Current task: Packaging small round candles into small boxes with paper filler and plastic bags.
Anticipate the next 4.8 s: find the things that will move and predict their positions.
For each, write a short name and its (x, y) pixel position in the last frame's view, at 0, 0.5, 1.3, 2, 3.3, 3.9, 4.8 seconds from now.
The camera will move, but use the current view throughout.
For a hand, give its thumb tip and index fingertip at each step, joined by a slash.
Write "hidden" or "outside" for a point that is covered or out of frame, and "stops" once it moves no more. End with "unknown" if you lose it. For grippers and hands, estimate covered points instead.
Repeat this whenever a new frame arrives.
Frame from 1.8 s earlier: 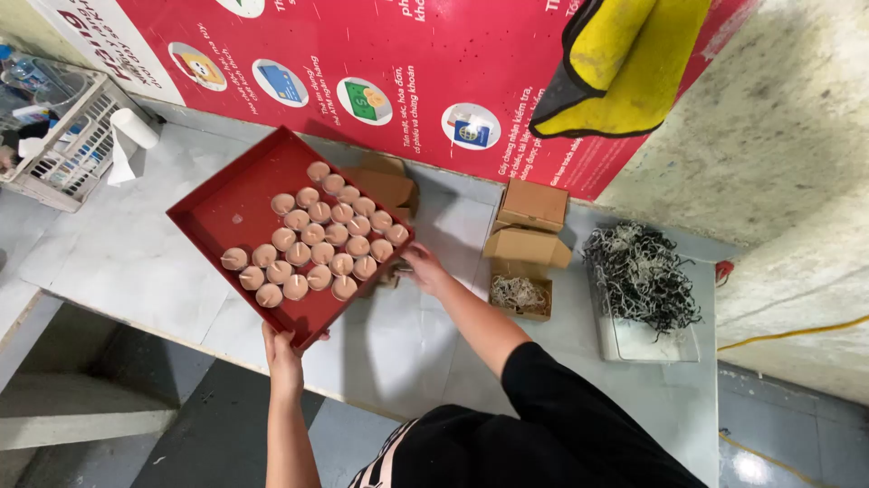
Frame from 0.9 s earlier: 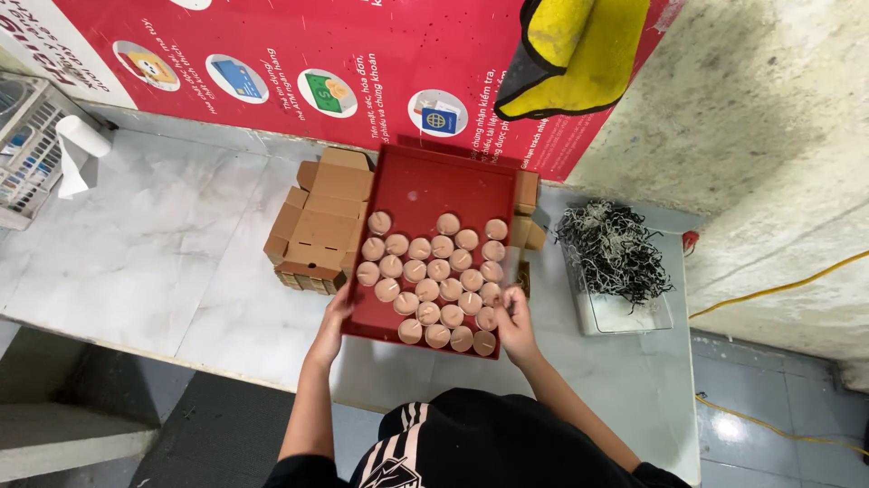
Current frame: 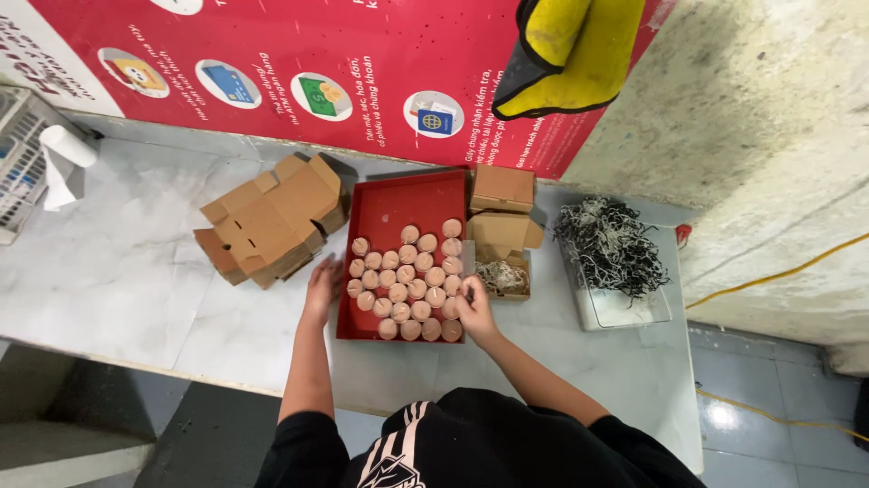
small clear plastic bag: (467, 264) (445, 266) (446, 292) (455, 303) (397, 273) (394, 274) (427, 284)
left hand: (330, 267)/(330, 258) (334, 303)/(324, 286) (433, 302)/(434, 298) (452, 305)/(457, 293) (388, 289)/(382, 272) (387, 290)/(381, 279) (424, 300)/(429, 289)
right hand: (458, 294)/(463, 294) (443, 286)/(446, 280) (461, 320)/(477, 277) (463, 309)/(463, 300) (428, 302)/(439, 273) (430, 293)/(430, 262) (444, 280)/(444, 251)

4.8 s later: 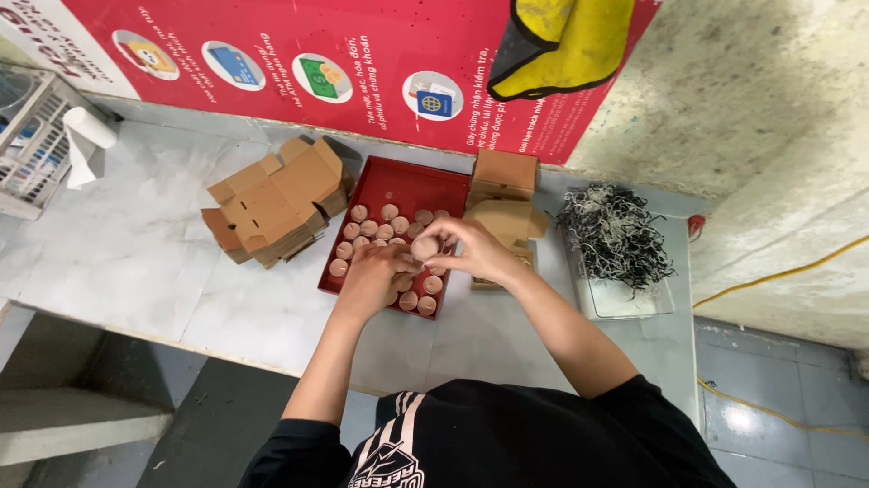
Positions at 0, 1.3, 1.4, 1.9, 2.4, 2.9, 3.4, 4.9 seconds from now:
small clear plastic bag: (414, 263) (491, 262) (497, 268) (506, 263) (501, 266) (519, 283) (530, 280) hidden
round pink tealight candle: (425, 248) (500, 262) (505, 269) (509, 267) (503, 271) (526, 286) (539, 283) hidden
small brown cardboard box: (505, 258) (505, 258) (505, 258) (505, 258) (505, 258) (520, 273) (533, 273) (542, 273)
left hand: (411, 279)/(417, 269) (461, 262)/(457, 252) (466, 264)/(462, 252) (479, 258)/(478, 257) (481, 270)/(465, 245) (516, 318)/(488, 259) (522, 321)/(486, 253) (515, 309)/(483, 247)
right hand: (429, 258)/(429, 229) (525, 273)/(523, 266) (530, 276)/(532, 261) (530, 264)/(530, 261) (522, 271)/(532, 253) (547, 282)/(548, 257) (578, 260)/(567, 244) (568, 291)/(581, 248)

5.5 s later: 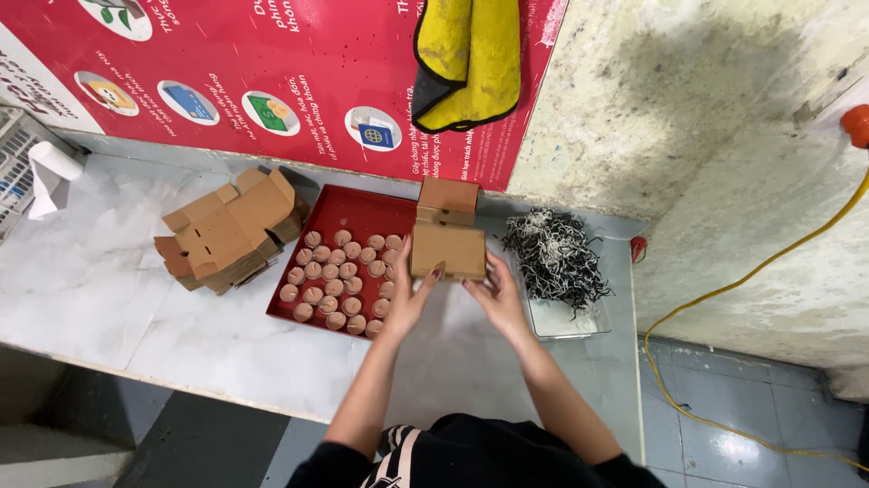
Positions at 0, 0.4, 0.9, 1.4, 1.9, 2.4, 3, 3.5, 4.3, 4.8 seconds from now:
small brown cardboard box: (448, 252) (453, 188) (452, 184) stops
foldable brown cardboard box: hidden hidden hidden hidden (240, 222) (246, 223) (303, 207) (434, 256) (455, 301) (456, 295)
left hand: (434, 271)/(409, 236) (436, 201)/(424, 175) (426, 188)/(423, 176) (417, 187)/(429, 193) (315, 248)/(319, 238) (265, 252)/(266, 248) (307, 267)/(305, 257) (382, 298)/(352, 272) (415, 319)/(416, 312) (430, 334)/(420, 277)
right hand: (469, 284)/(484, 252) (470, 214)/(488, 184) (457, 229)/(487, 191) (453, 238)/(479, 207) (440, 255)/(455, 236) (343, 285)/(332, 273) (309, 268)/(309, 248) (455, 297)/(454, 283) (493, 316)/(494, 298) (476, 334)/(484, 277)

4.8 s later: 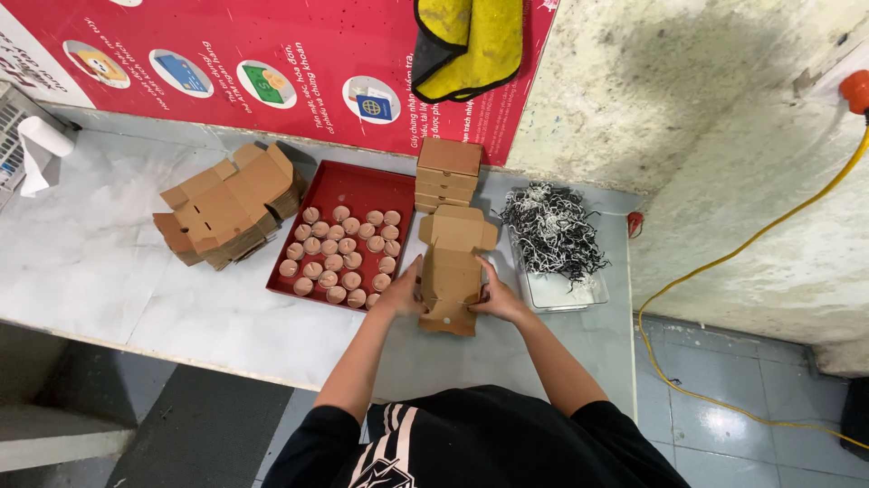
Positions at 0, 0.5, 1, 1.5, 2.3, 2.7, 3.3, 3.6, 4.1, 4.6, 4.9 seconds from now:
tuft of white shredded paper: hidden hidden hidden hidden hidden hidden (554, 219) (566, 222) (551, 223) (462, 222) (445, 255)
pile of black and white shredded paper: (554, 232) (554, 232) (554, 232) (554, 232) (554, 232) (554, 232) (554, 232) (553, 214) (555, 215) (548, 221) (553, 224)
left hand: (426, 310)/(415, 254) (427, 309)/(426, 259) (424, 345)/(425, 267) (433, 320)/(428, 263) (442, 312)/(438, 302) (449, 311)/(433, 278) (512, 264)/(517, 240) (560, 242)/(572, 214) (548, 220)/(553, 212) (448, 211)/(452, 204) (438, 243)/(441, 235)
right hand: (471, 310)/(480, 254) (470, 311)/(474, 261) (469, 313)/(480, 266) (480, 313)/(480, 265) (464, 311)/(472, 302) (549, 231)/(553, 214) (562, 229)/(568, 224) (572, 230)/(577, 223) (545, 241)/(550, 229) (549, 261)/(551, 251) (523, 262)/(529, 223)

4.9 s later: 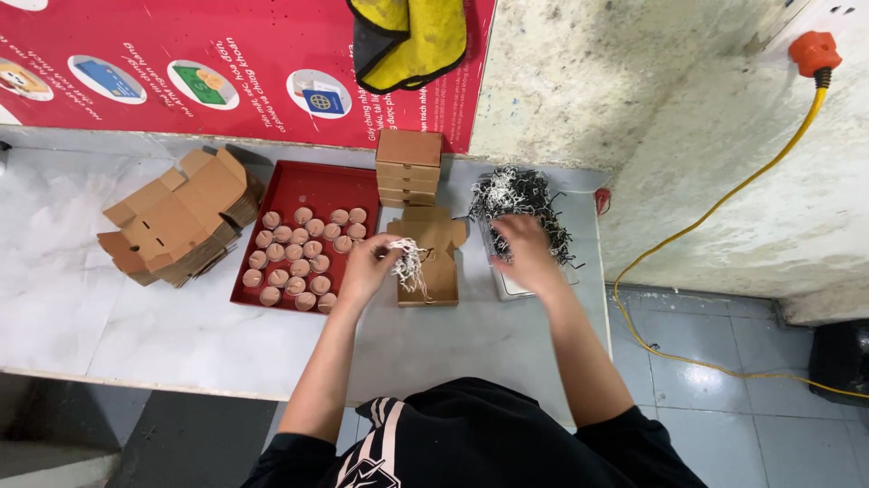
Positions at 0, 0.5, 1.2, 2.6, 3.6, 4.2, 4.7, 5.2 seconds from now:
tuft of white shredded paper: (409, 263) (421, 272) (414, 275) (417, 284) (417, 284) (417, 284) (417, 284) hidden
tuft of white shredded paper: (501, 187) (501, 187) (501, 187) (501, 195) (439, 234) (378, 259) (429, 263) (424, 276)
left hand: (400, 250)/(403, 241) (410, 266)/(414, 254) (429, 307)/(430, 298) (479, 231)/(481, 224) (421, 232)/(426, 225) (371, 252)/(375, 245) (426, 260)/(431, 253) (406, 274)/(407, 267)
right hand: (489, 262)/(491, 221) (436, 277)/(431, 272) (525, 236)/(519, 228) (507, 207)/(510, 203) (519, 254)/(518, 251) (493, 269)/(492, 233) (419, 279)/(413, 261) (447, 270)/(444, 261)

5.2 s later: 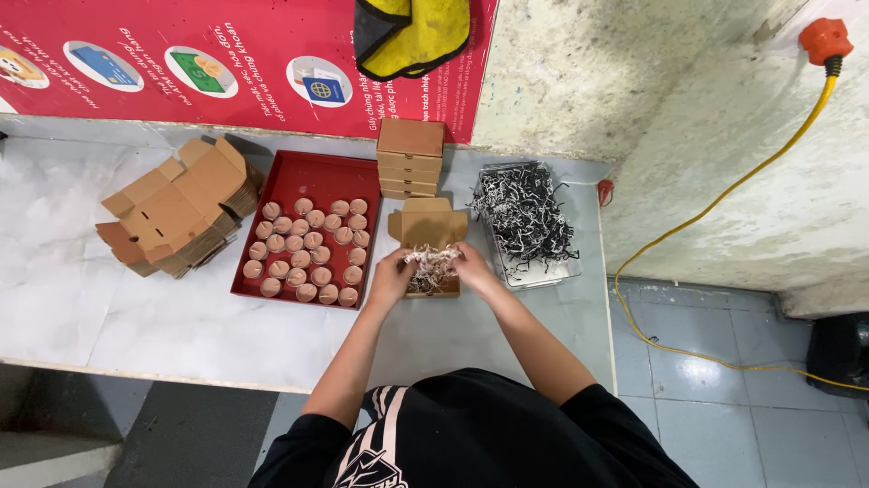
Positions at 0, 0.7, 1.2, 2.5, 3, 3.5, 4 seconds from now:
small clear plastic bag: hidden hidden hidden hidden (494, 248) (468, 256) (431, 284)
left hand: (415, 259)/(415, 252) (405, 278)/(406, 264) (453, 298)/(440, 278) (514, 264)/(509, 246) (504, 262)/(491, 246) (467, 272)/(459, 248) (424, 282)/(423, 253)
right hand: (455, 257)/(451, 248) (447, 276)/(438, 277) (518, 228)/(508, 215) (541, 251)/(538, 238) (552, 234)/(551, 219) (535, 245)/(533, 240) (443, 300)/(440, 268)

